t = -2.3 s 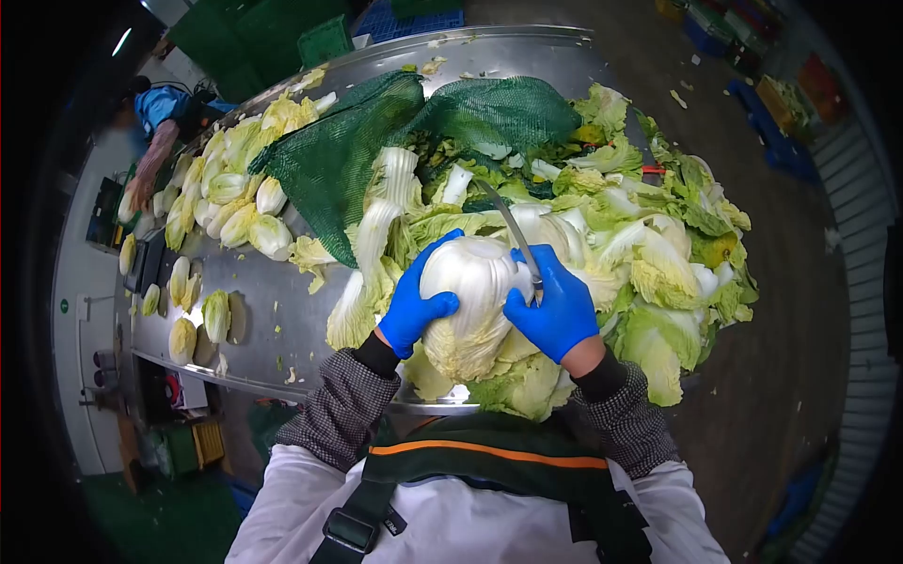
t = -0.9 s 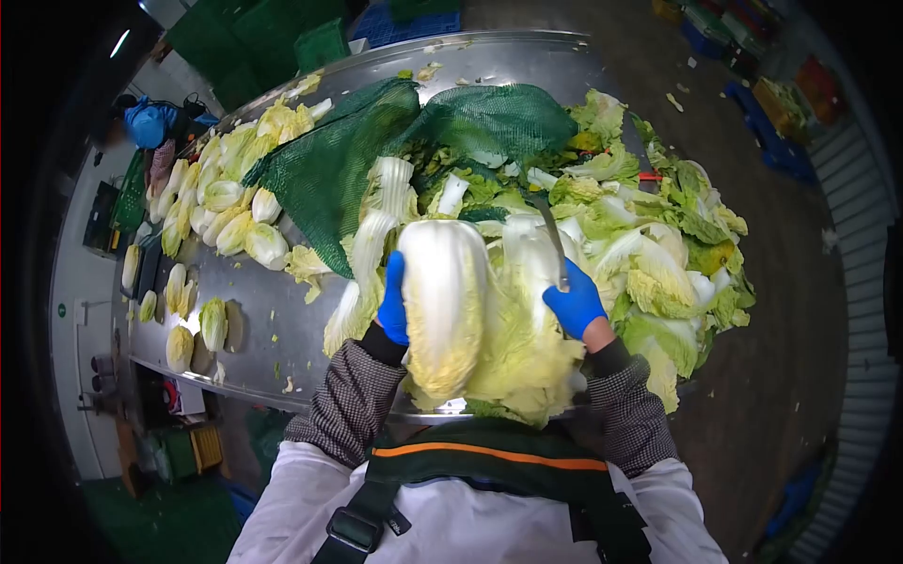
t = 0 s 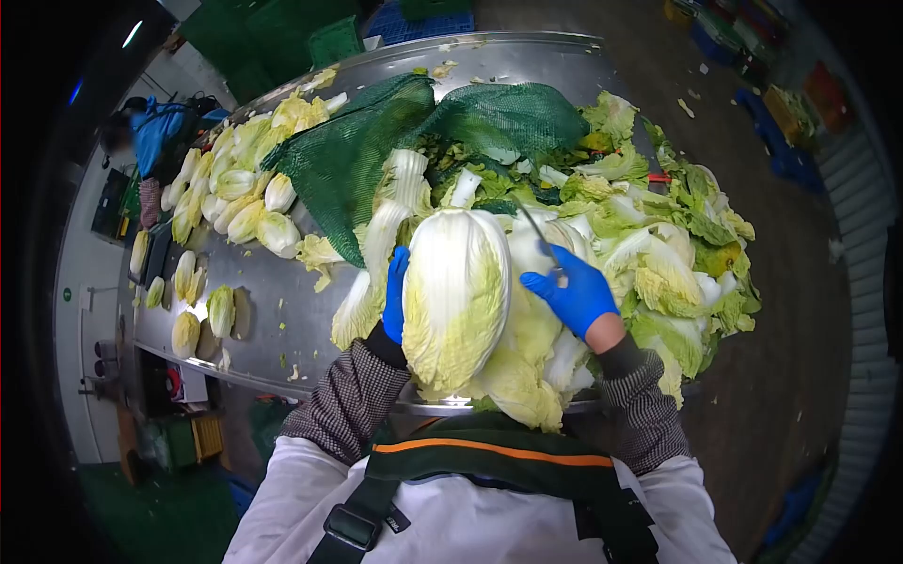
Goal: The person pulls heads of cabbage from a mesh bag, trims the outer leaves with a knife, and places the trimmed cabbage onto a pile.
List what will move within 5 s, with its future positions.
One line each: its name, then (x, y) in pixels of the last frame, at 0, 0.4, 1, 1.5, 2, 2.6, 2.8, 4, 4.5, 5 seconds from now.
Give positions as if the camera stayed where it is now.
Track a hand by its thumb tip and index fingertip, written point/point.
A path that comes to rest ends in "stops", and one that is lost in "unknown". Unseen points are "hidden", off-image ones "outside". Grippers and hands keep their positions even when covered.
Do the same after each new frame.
large pale napa cabbage: (456, 299) (474, 300) (478, 299) (473, 271) (497, 282) (506, 287) (509, 287) (504, 321) (544, 283) (528, 296)
curved knife: (540, 240) (524, 252) (560, 235) (562, 232) (532, 245) (553, 245) (553, 245) (592, 211) (588, 211) (562, 236)
left hand: (408, 252)/(456, 245) (444, 277)/(463, 258) (438, 278)/(466, 255) (426, 235)/(460, 233) (495, 288)/(474, 236) (517, 302)/(472, 233) (527, 304)/(473, 231) (475, 291)/(505, 294) (426, 223)/(471, 217) (476, 262)/(508, 258)
right hand: (523, 282)/(544, 248) (514, 312)/(521, 266) (539, 284)/(563, 255) (540, 287)/(557, 254) (522, 298)/(537, 258) (532, 302)/(545, 275) (531, 301)/(546, 278) (564, 239)/(571, 233) (590, 262)/(561, 248) (558, 273)/(549, 250)

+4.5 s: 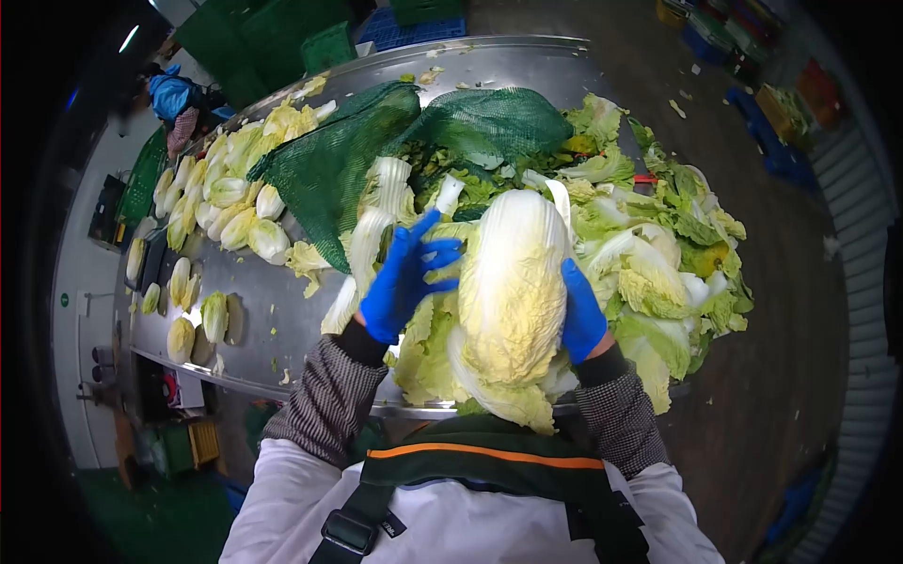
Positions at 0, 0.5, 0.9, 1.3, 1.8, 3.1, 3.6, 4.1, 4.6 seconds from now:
large pale napa cabbage: (514, 286) (494, 301) (481, 287) (456, 304) (395, 281) (209, 280) stops
curved knife: (563, 214) (536, 240) (524, 246) (540, 241) (390, 239) hidden (581, 248) (456, 302) (503, 316)
green mesh bag: (346, 157) (346, 157) (346, 157) (346, 157) (346, 157) (377, 162) (330, 144) (319, 261) (319, 261)
leafy green napa cabbage: hidden hidden hidden hidden hidden hidden (428, 152) (399, 188) (435, 195)
heap of loose cabbage leaves: (635, 274) (635, 274) (635, 274) (635, 274) (635, 274) (635, 274) (583, 285) (580, 273) (621, 281)
left hand: (400, 230)/(446, 223) (449, 267)/(484, 262) (493, 304)/(460, 225) (439, 309)/(430, 235) (328, 263)/(352, 247) (359, 165)/(341, 156) (281, 65)/(289, 59) (283, 180)/(266, 147) (441, 183)/(411, 156)
right hand: (564, 265)/(537, 252) (531, 276)/(525, 254) (514, 305)/(525, 261) (523, 275)/(542, 235) (380, 296)/(385, 259) (525, 327)/(537, 284) (563, 270)/(568, 251) (446, 322)/(459, 285) (534, 326)/(530, 292)

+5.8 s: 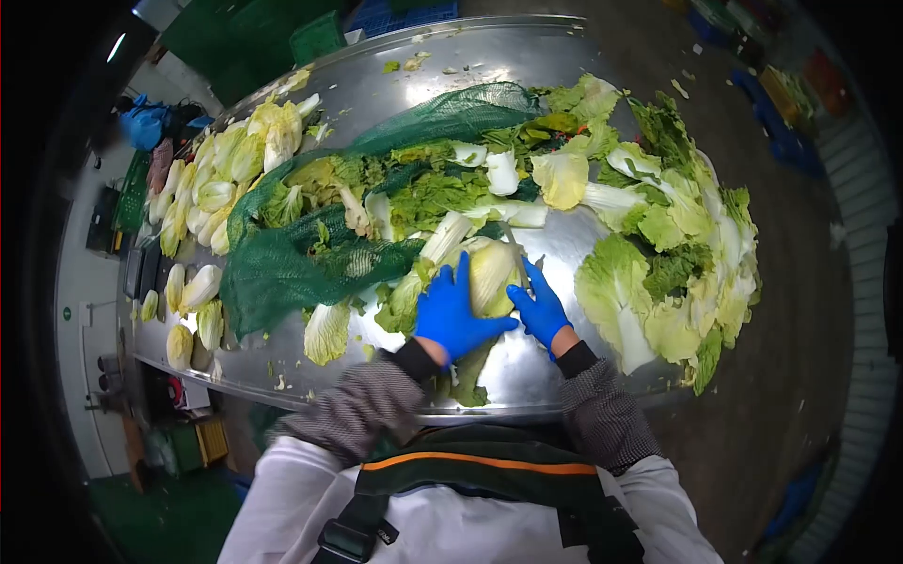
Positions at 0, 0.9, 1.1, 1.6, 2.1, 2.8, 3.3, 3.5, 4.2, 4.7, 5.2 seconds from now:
curved knife: (518, 258) (514, 286) (517, 287) (517, 249) (498, 232) (621, 172) (833, 188) (740, 188) (608, 202) (572, 230) (668, 265)
leafy green napa cabbage: (484, 282) (480, 296) (480, 298) (470, 287) (472, 295) (512, 267) (637, 195) (643, 145) (574, 185) (557, 227) (525, 220)
left hand: (503, 321)/(459, 249) (487, 331)/(466, 264) (485, 335)/(465, 275) (485, 298)/(459, 255) (466, 332)/(455, 284) (460, 310)/(439, 281) (517, 316)/(514, 302) (527, 312)/(524, 299) (589, 226)/(555, 199) (558, 264)/(530, 236) (504, 236)/(526, 243)
right hand: (509, 291)/(520, 263) (535, 309)/(537, 307) (533, 307)/(538, 303) (514, 285)/(512, 269) (500, 262)/(509, 249) (568, 237)/(590, 215) (748, 203)/(768, 176) (798, 130)/(808, 114) (595, 226)/(612, 215) (574, 267)/(579, 264) (633, 281)/(636, 278)

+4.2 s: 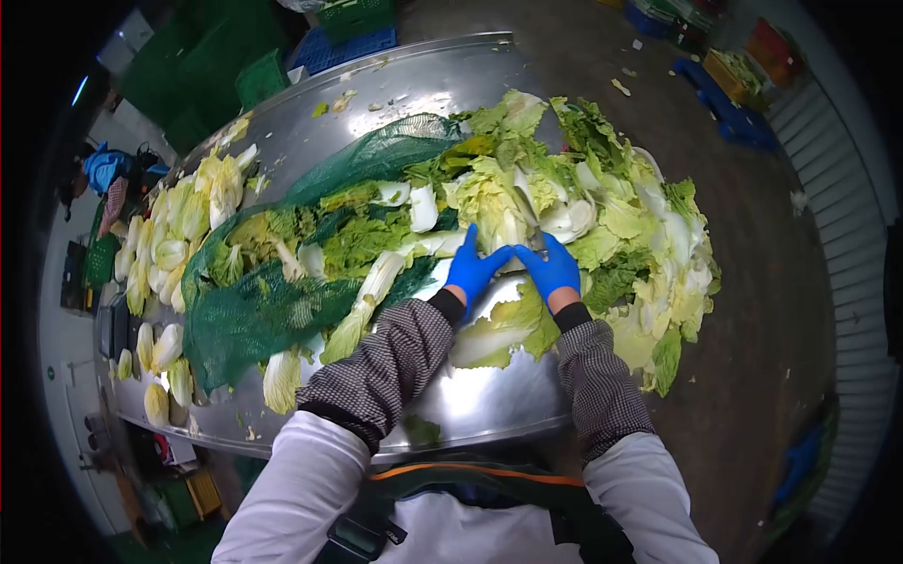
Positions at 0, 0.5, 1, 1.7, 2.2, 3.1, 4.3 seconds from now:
curved knife: (531, 223) (497, 258) (603, 278) (471, 285) (385, 318) (395, 336) (398, 298)
leafy green napa cabbage: (494, 211) (483, 256) (446, 256) (436, 309) (390, 306) (379, 371) (368, 371)
left hand: (510, 252)/(478, 228) (485, 295)/(457, 269) (425, 275)/(450, 278) (443, 349)/(429, 326) (402, 355)/(376, 305) (375, 365)/(365, 319) (367, 372)/(346, 314)
right hand: (518, 250)/(538, 235) (502, 295)/(509, 290) (567, 299)/(571, 295) (453, 324)/(464, 304) (413, 346)/(410, 306) (392, 383)/(406, 374) (396, 348)/(398, 320)

